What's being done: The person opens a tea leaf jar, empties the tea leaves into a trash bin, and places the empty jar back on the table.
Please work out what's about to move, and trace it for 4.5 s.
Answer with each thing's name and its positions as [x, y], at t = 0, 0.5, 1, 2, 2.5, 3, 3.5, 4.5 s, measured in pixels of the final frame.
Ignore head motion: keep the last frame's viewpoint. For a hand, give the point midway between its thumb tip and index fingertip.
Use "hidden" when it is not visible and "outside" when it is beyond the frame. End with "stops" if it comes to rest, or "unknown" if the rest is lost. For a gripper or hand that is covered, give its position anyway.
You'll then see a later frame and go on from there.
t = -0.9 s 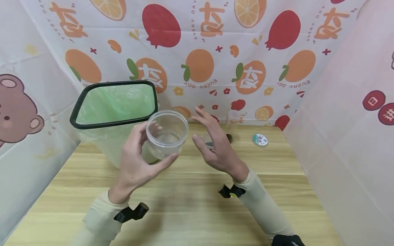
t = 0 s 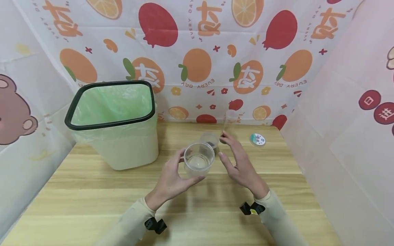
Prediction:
wide clear plastic jar: [199, 160] [204, 164] [214, 166] [242, 164] [255, 160] [261, 161] [266, 159] [265, 159]
left hand: [187, 163] [194, 167] [203, 169] [232, 165] [241, 162] [249, 163] [254, 160] [251, 161]
right hand: [210, 146] [215, 152] [224, 153] [251, 144] [260, 142] unknown

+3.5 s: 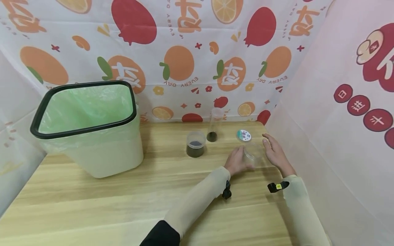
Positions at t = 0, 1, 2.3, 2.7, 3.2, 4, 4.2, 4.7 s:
tall clear tea leaf jar: [215, 125] [215, 125] [215, 125] [215, 125] [215, 125] [213, 126] [214, 126] [220, 117]
small translucent jar cap: [217, 112] [217, 112] [217, 112] [217, 112] [217, 112] [218, 115] [219, 115] [227, 104]
left hand: [241, 157] [238, 158] [213, 166] [199, 166] [186, 163] [179, 160] [179, 160] [177, 156]

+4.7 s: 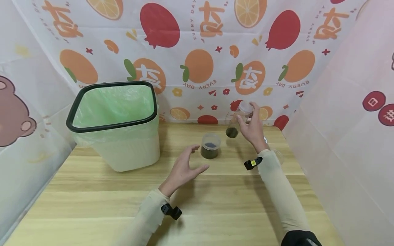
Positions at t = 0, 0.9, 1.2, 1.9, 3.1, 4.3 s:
tall clear tea leaf jar: [238, 120] [231, 124] [227, 129] [219, 138] [213, 150] [208, 154]
small translucent jar cap: [246, 107] [243, 108] [241, 112] [233, 121] [231, 140] [225, 147]
left hand: [194, 156] [195, 151] [197, 150] [200, 151] [195, 155] [192, 159]
right hand: [233, 109] [229, 111] [226, 115] [219, 125] [216, 140] [208, 150]

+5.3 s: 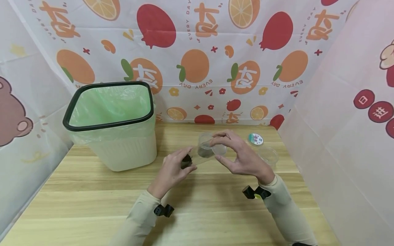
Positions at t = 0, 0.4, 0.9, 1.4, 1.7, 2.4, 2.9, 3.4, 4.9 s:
tall clear tea leaf jar: [203, 153] [201, 153] [200, 152] [198, 152] [198, 152] [197, 150] stops
small translucent jar cap: [219, 146] [218, 145] [216, 144] [214, 143] [214, 143] [217, 140] [227, 127] [231, 120] [233, 139]
left hand: [185, 158] [184, 158] [183, 158] [182, 157] [181, 156] [179, 156] [176, 155] stops
right hand: [202, 153] [204, 133] [201, 133] [199, 140] [200, 141] [201, 142] [210, 127] [217, 117] [221, 134]

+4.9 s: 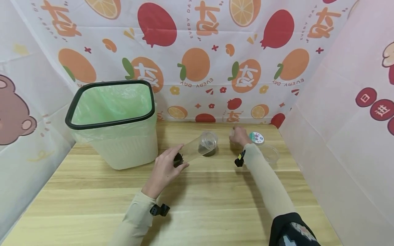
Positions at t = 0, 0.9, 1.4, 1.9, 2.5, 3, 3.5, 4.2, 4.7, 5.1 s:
tall clear tea leaf jar: [195, 149] [195, 148] [194, 146] [193, 137] [177, 119] [150, 103] [124, 90] [92, 87] [81, 87] [81, 87]
left hand: [175, 155] [175, 154] [174, 152] [175, 145] [160, 130] [137, 117] [111, 105] [79, 102] [65, 102] [62, 102]
right hand: [222, 133] [223, 137] [223, 130] [218, 116] [197, 105] [175, 101] [152, 101] [134, 99] [138, 97] [138, 97]

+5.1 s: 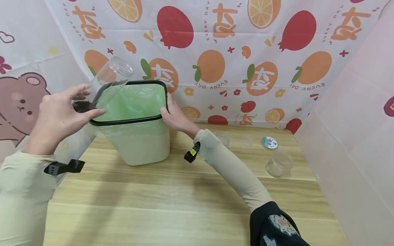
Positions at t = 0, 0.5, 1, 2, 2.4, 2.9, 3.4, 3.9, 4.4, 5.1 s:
tall clear tea leaf jar: [103, 86] [103, 88] [105, 88] [108, 93] [108, 93] [109, 93] [113, 94] [114, 95] stops
left hand: [85, 99] [82, 97] [81, 94] [80, 94] [79, 94] [80, 93] [81, 92] [81, 90] stops

